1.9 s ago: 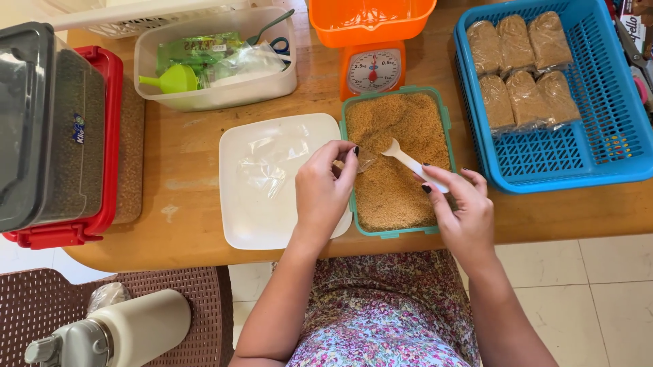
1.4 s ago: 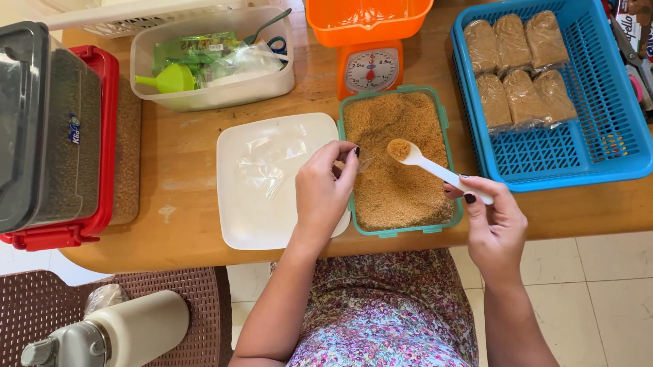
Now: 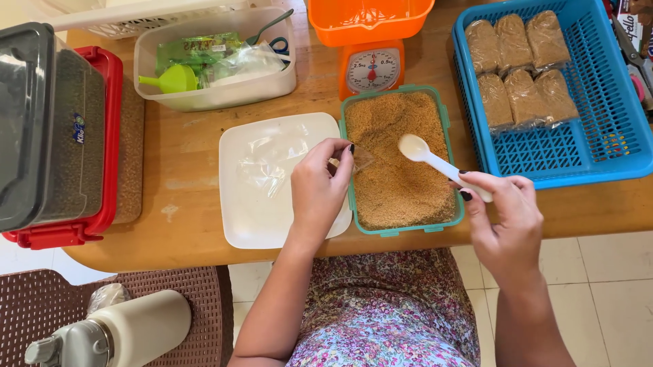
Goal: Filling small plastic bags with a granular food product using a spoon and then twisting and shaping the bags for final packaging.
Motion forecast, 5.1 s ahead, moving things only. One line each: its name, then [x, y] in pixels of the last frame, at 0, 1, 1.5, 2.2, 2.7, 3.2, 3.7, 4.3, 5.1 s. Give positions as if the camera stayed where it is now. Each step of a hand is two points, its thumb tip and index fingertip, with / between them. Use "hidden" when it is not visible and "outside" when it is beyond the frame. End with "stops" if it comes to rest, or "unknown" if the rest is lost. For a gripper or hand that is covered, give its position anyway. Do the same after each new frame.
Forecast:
white plastic spoon: [442, 166] [432, 172] [420, 180] [399, 180] [385, 173] [458, 164] [418, 163] [434, 175] [371, 176]
left hand: [348, 152]/[352, 150] [353, 155]/[358, 151] [356, 157]/[361, 153] [361, 160]/[365, 156] [347, 159]/[346, 152] [350, 152]/[350, 154] [349, 153]/[351, 148] [353, 152]/[354, 149] [346, 151]/[350, 149]
right hand: [468, 192]/[465, 179] [463, 194]/[455, 177] [459, 201]/[451, 189] [419, 197]/[409, 184] [412, 197]/[399, 191] [477, 185]/[471, 176] [432, 182]/[426, 167] [469, 199]/[463, 184] [399, 192]/[382, 191]

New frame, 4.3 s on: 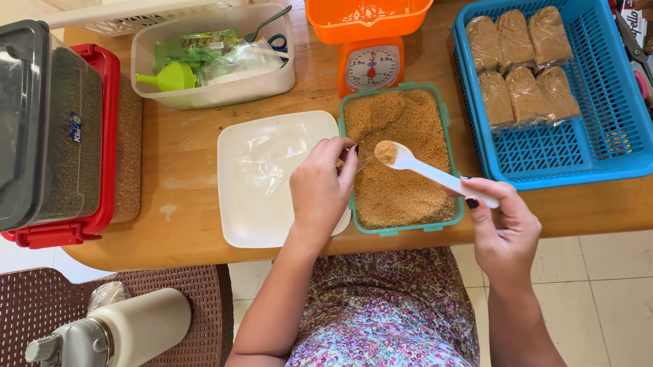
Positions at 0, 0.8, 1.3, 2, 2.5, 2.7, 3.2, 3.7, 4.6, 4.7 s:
white plastic spoon: [434, 173] [370, 174] [431, 156] [423, 171] stops
long clear plastic bag with brown granules: [355, 161] [345, 162] [325, 156] [281, 64] outside outside outside outside [358, 159] [360, 156]
left hand: [352, 150]/[353, 148] [344, 149]/[348, 147] [314, 141]/[315, 145] outside outside outside outside outside [278, 111]/[339, 45] [310, 141]/[350, 85]
right hand: [468, 198]/[462, 183] [398, 191]/[381, 190] [455, 180]/[448, 169] [447, 200]/[452, 175] [459, 197]/[459, 178] [461, 196]/[460, 177] [458, 198]/[457, 181] [458, 195]/[457, 178] [362, 240]/[341, 228] [361, 237]/[342, 227]

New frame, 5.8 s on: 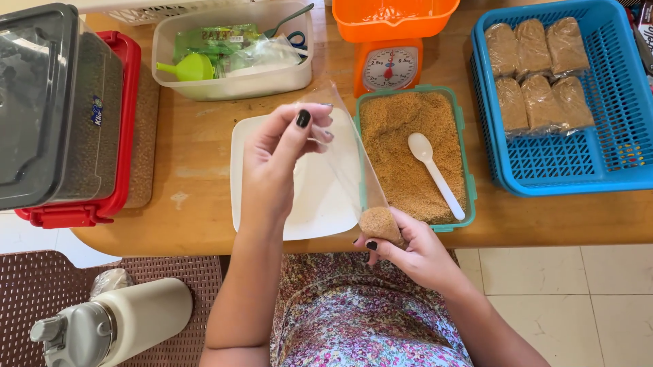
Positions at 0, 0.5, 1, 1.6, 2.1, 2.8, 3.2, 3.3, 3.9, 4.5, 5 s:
long clear plastic bag with brown granules: [360, 178] [369, 163] [367, 161] [365, 160] [371, 160] [367, 154] [361, 155] [360, 155] [359, 156] [361, 152] [352, 159]
left hand: [303, 117]/[324, 109] [350, 164]/[373, 114] [368, 135]/[391, 148] [366, 132]/[388, 145] [375, 140]/[399, 149] [368, 131]/[384, 151] [359, 136]/[372, 161] [358, 137]/[371, 163] [357, 141]/[369, 167] [357, 129]/[370, 156] [342, 124]/[356, 147]
right hand: [369, 242]/[363, 231] [372, 230]/[364, 222] [368, 205]/[359, 213] [372, 228]/[363, 209] [380, 218]/[374, 190] [375, 191]/[372, 202] [366, 193]/[374, 200] [365, 197]/[374, 203] [364, 197]/[369, 203] [372, 218]/[377, 158] [368, 222]/[360, 206]

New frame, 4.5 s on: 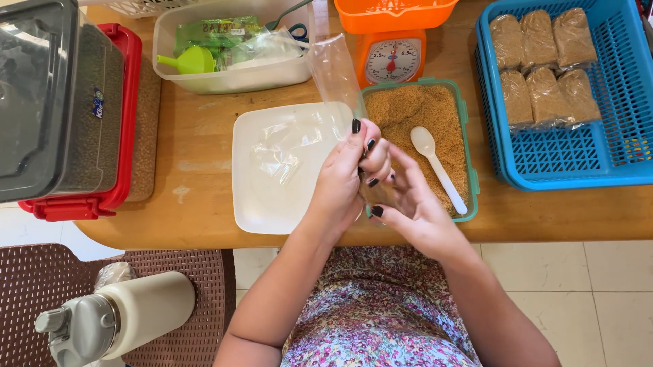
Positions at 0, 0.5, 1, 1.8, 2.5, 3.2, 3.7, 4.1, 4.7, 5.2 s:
long clear plastic bag with brown granules: [363, 145] [354, 152] [351, 155] [364, 153] [373, 156] [362, 155] [367, 154] [372, 152] [368, 154] [366, 156]
left hand: [360, 121]/[372, 149] [345, 117]/[358, 140] [341, 116]/[353, 138] [358, 123]/[368, 147] [370, 127]/[379, 151] [353, 120]/[362, 144] [363, 123]/[373, 144] [373, 127]/[385, 148] [367, 136]/[377, 160] [365, 141]/[372, 167]
right hand: [374, 211]/[379, 152] [370, 216]/[362, 199] [385, 218]/[374, 212] [389, 196]/[375, 208] [377, 200]/[384, 211] [373, 218]/[365, 209] [375, 214]/[373, 171] [378, 185]/[377, 173] [374, 197]/[383, 182] [362, 208]/[369, 165]

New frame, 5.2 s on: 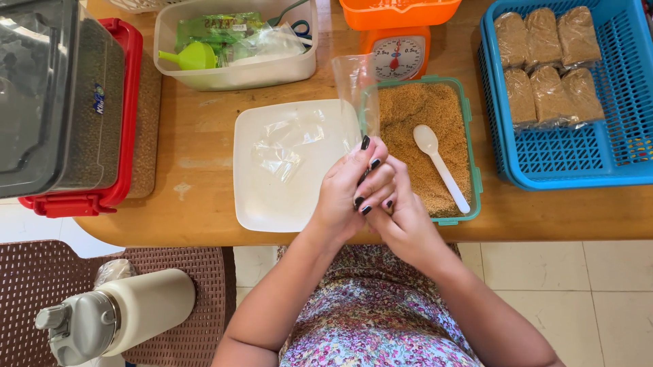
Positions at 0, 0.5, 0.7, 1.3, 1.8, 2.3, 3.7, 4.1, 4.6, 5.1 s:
long clear plastic bag with brown granules: [369, 155] [423, 189] [420, 185] [370, 150] [380, 154] [386, 160] [358, 150] [349, 149] [350, 151] [379, 154]
left hand: [370, 140]/[376, 165] [418, 188]/[406, 215] [415, 179]/[417, 208] [361, 126]/[375, 145] [370, 133]/[383, 146] [381, 138]/[394, 156] [342, 114]/[355, 124] [329, 109]/[343, 117] [331, 112]/[346, 119] [368, 128]/[383, 137]
right hand: [365, 207]/[373, 164] [444, 137]/[417, 173] [472, 122]/[445, 165] [378, 190]/[381, 191] [370, 193]/[372, 184] [372, 181]/[375, 178] [367, 203]/[367, 193] [371, 205]/[371, 195] [385, 188]/[387, 209] [392, 186]/[373, 166]

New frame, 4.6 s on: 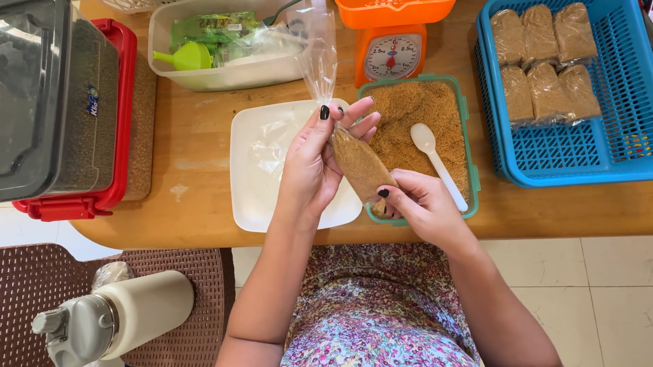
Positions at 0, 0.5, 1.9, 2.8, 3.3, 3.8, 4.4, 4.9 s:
long clear plastic bag with brown granules: [347, 150] [376, 153] [364, 153] [365, 152] [396, 167] [411, 189] [374, 148] [373, 154]
left hand: [327, 110]/[342, 118] [365, 127]/[379, 136] [357, 143]/[373, 156] [360, 141]/[375, 157] [387, 162]/[398, 182] [409, 190]/[419, 202] [364, 139]/[381, 150] [372, 139]/[388, 149]
right hand: [382, 187]/[384, 208] [388, 185]/[370, 165] [369, 190]/[372, 182] [370, 188]/[372, 183] [400, 184]/[378, 138] [427, 147]/[397, 149] [380, 181]/[376, 148] [368, 184]/[369, 163]

